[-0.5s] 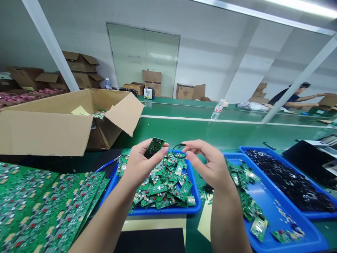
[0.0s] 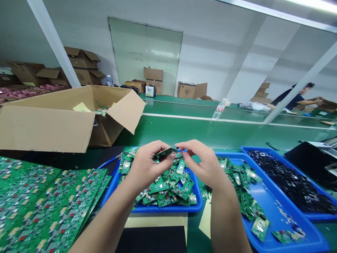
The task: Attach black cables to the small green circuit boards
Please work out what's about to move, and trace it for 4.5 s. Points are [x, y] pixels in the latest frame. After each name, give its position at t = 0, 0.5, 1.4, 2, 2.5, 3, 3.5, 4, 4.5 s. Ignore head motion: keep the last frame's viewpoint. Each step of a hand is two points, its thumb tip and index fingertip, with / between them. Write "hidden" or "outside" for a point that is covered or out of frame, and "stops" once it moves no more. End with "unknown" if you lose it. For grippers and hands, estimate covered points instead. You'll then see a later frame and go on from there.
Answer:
small green circuit board: [165, 153] [169, 156] [163, 144] [172, 154] stops
thin flat black cable strip: [179, 150] [184, 179] [191, 159] [179, 157] hidden hidden hidden hidden [179, 151]
left hand: [173, 155]/[170, 161] [183, 160]/[174, 167] [167, 142]/[169, 153] [176, 154]/[184, 152] [174, 153]/[182, 154] [176, 155]/[184, 156] [176, 154]/[184, 157] [177, 154]/[185, 157] [176, 152]/[175, 165]
right hand: [184, 154]/[176, 146] [193, 147]/[187, 145] [196, 160]/[198, 171] [180, 160]/[180, 169] [180, 157]/[180, 167] [179, 157]/[181, 168] [179, 157]/[180, 168] [179, 157]/[179, 167] [183, 154]/[181, 158]

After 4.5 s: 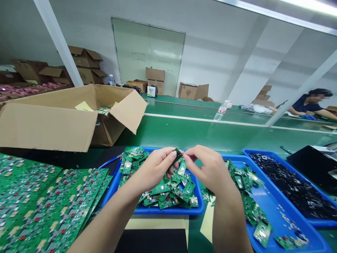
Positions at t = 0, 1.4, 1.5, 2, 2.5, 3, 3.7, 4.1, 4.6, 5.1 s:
small green circuit board: [176, 155] [166, 149] [169, 151] [178, 155] [168, 146] [178, 156] [179, 157] [179, 154] [180, 157] [176, 161]
thin flat black cable strip: [183, 153] [175, 145] [186, 148] [187, 155] [177, 156] [187, 175] [193, 183] [193, 185] [193, 178] [192, 151]
left hand: [180, 154]/[178, 167] [168, 149]/[174, 145] [171, 154]/[179, 143] [177, 161]/[188, 149] [172, 152]/[177, 140] [179, 159]/[186, 151] [179, 166]/[185, 149] [180, 163]/[183, 145] [181, 167]/[187, 150] [177, 158]/[181, 137]
right hand: [186, 155]/[185, 160] [288, 157]/[278, 151] [285, 153]/[278, 149] [192, 160]/[187, 160] [196, 174]/[191, 179] [186, 160]/[185, 169] [182, 163]/[187, 173] [184, 164]/[188, 176] [184, 161]/[187, 170] [204, 145]/[206, 135]

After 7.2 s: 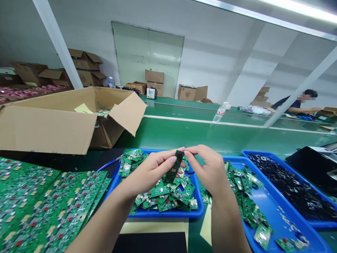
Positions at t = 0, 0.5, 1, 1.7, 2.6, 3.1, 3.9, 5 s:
small green circuit board: [174, 167] [174, 168] [178, 163] [180, 157] [182, 160] [184, 158] [182, 171] hidden
thin flat black cable strip: hidden hidden [194, 152] [186, 153] [196, 178] [188, 161] [183, 133] [228, 143]
left hand: [181, 159]/[190, 161] [179, 159]/[191, 162] [177, 169]/[191, 155] [174, 159]/[184, 147] [176, 161]/[186, 151] [179, 161]/[189, 146] [190, 161]/[188, 157] [158, 168]/[165, 160]
right hand: [187, 153]/[182, 156] [188, 154]/[183, 156] [198, 160]/[194, 141] [192, 168]/[185, 170] [187, 163]/[189, 173] [186, 165]/[191, 171] [187, 154]/[192, 127] [226, 149]/[234, 139]

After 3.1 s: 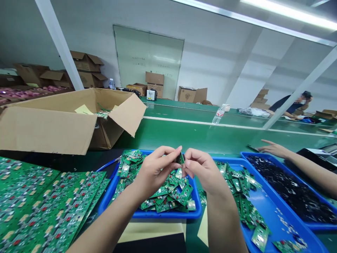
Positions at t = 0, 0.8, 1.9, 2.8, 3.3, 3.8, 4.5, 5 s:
small green circuit board: [181, 159] [179, 171] hidden hidden hidden hidden hidden hidden
small green circuit board: hidden hidden hidden [177, 168] [170, 158] [159, 154] [166, 163] [168, 165]
thin flat black cable strip: [185, 162] [180, 134] [226, 144] [177, 139] [178, 140] [170, 161] [181, 160] [184, 162]
left hand: [176, 162]/[186, 147] [186, 161]/[185, 158] [157, 168]/[164, 161] [176, 169]/[183, 171] [175, 158]/[165, 164] [173, 160]/[172, 157] [181, 169]/[183, 162] [180, 169]/[183, 159]
right hand: [183, 166]/[187, 171] [184, 155]/[189, 128] [224, 150]/[232, 140] [184, 166]/[189, 132] [185, 161]/[189, 133] [179, 164]/[170, 155] [184, 162]/[180, 164] [182, 159]/[181, 167]

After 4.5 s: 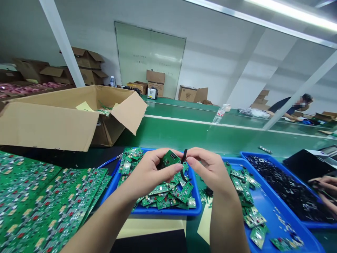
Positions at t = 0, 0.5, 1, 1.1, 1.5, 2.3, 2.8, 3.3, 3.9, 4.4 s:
small green circuit board: [170, 160] [171, 162] [166, 159] [168, 160] [169, 160] [169, 163] [168, 164] [168, 163] [180, 166] [170, 157]
thin flat black cable strip: [184, 157] [187, 160] [177, 158] [178, 158] hidden hidden [182, 155] [185, 154] [191, 159] [171, 135]
left hand: [184, 166]/[185, 160] [183, 166]/[185, 157] [175, 155]/[183, 153] [176, 157]/[185, 154] [174, 160]/[184, 152] [176, 157]/[185, 156] [176, 156]/[186, 151] [179, 154]/[185, 149] [184, 169]/[192, 170] [174, 160]/[184, 137]
right hand: [187, 160]/[183, 162] [184, 157]/[183, 165] [182, 161]/[180, 170] [181, 161]/[180, 171] [180, 162]/[179, 173] [180, 161]/[180, 172] [185, 160]/[182, 148] [191, 155]/[183, 157] [195, 156]/[193, 160] [186, 162]/[182, 161]

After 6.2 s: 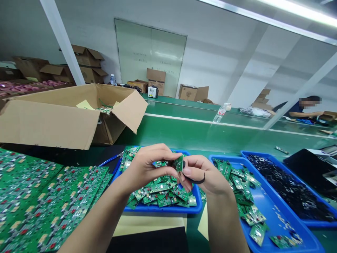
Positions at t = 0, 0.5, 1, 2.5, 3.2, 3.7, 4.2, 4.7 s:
small green circuit board: [178, 164] [180, 152] [179, 152] [184, 159] [180, 154] [177, 152] [175, 150] [178, 170]
thin flat black cable strip: [197, 181] [182, 150] [183, 152] [195, 139] [190, 144] [196, 137] [190, 142] [195, 140]
left hand: [182, 178]/[185, 161] [183, 160]/[184, 150] [184, 158]/[186, 154] [182, 168]/[186, 157] [180, 161]/[183, 153] [181, 159]/[181, 149] [180, 157]/[178, 146] [185, 164]/[186, 161]
right hand: [182, 172]/[186, 182] [182, 155]/[180, 151] [186, 154]/[183, 157] [193, 158]/[203, 138] [189, 158]/[199, 146] [191, 161]/[207, 139] [191, 166]/[203, 144] [188, 162]/[208, 141]

